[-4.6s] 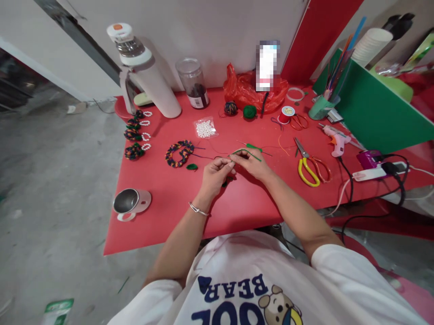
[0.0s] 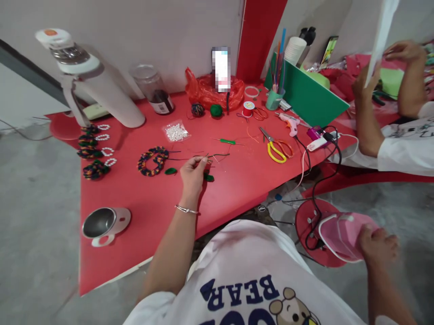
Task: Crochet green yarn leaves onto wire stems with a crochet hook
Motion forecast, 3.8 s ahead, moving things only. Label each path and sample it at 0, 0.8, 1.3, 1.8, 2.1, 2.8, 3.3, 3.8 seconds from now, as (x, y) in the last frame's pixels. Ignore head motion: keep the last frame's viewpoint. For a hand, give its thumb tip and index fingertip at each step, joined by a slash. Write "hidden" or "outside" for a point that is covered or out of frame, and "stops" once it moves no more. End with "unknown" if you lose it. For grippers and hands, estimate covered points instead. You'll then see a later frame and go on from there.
pink electric fan: (347, 237) (349, 213) stops
left hand: (208, 158)/(206, 159) (199, 152)/(197, 158) (207, 155)/(206, 157) (212, 157)/(212, 160) (206, 153)/(204, 156) (204, 151)/(202, 156) (203, 151)/(200, 156) (204, 152)/(197, 155)
right hand: (369, 224)/(375, 216) (213, 151)/(213, 153) (215, 151)/(215, 154) (212, 151)/(212, 152) (212, 155)/(209, 158) (210, 148)/(208, 151) (208, 146)/(206, 149) (203, 155)/(203, 155)

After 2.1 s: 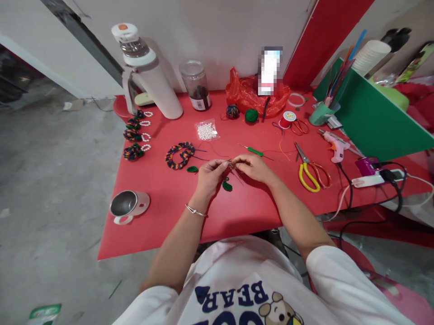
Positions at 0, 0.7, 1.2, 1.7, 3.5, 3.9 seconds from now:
right hand: (236, 164)/(232, 167) (235, 157)/(232, 159) (234, 155)/(231, 157) (227, 164)/(227, 162) (230, 157)/(229, 161) (235, 155)/(234, 157)

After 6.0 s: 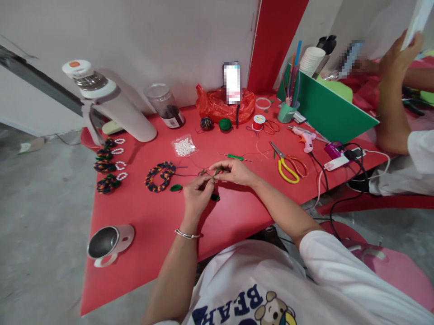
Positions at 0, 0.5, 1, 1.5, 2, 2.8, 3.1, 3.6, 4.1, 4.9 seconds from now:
left hand: (211, 180)/(216, 181) (210, 179)/(215, 181) (211, 180)/(216, 183) (207, 179)/(212, 181) (211, 178)/(211, 178) (211, 180)/(212, 179) (209, 177)/(208, 176) (212, 179)/(209, 171) (211, 175)/(213, 178) (211, 178)/(216, 182)
right hand: (214, 178)/(208, 171) (215, 180)/(207, 172) (214, 180)/(207, 171) (214, 181)/(208, 174) (212, 177)/(213, 177) (213, 181)/(216, 182) (214, 180)/(216, 180) stops

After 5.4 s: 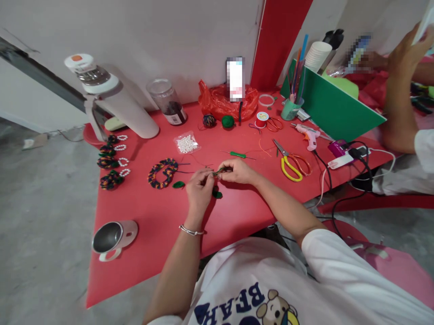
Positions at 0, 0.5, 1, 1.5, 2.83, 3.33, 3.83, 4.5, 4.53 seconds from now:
left hand: (212, 175)/(215, 174) (213, 174)/(208, 174) (214, 172)/(210, 172) (213, 172)/(209, 172) (201, 168)/(202, 169) (213, 172)/(210, 166) (217, 171)/(215, 171) stops
right hand: (218, 177)/(219, 176) (216, 178)/(219, 177) (214, 172)/(217, 178) (215, 173)/(215, 176) (216, 165)/(216, 168) (215, 169)/(215, 172) (216, 171)/(216, 173) (216, 170)/(215, 170) (216, 170)/(215, 170)

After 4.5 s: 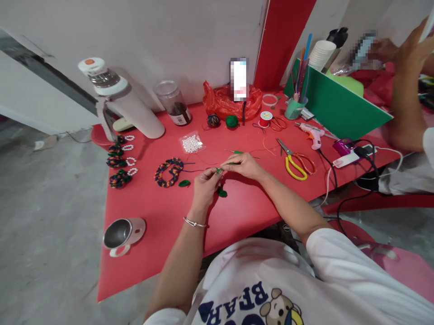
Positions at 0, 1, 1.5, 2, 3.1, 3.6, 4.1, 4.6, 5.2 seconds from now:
right hand: (221, 169)/(220, 168) (220, 170)/(222, 171) (223, 169)/(224, 169) (222, 169)/(224, 170) (221, 169)/(220, 168) (222, 169)/(222, 171) (222, 170)/(223, 171) (224, 168)/(218, 160) (225, 170)/(220, 173)

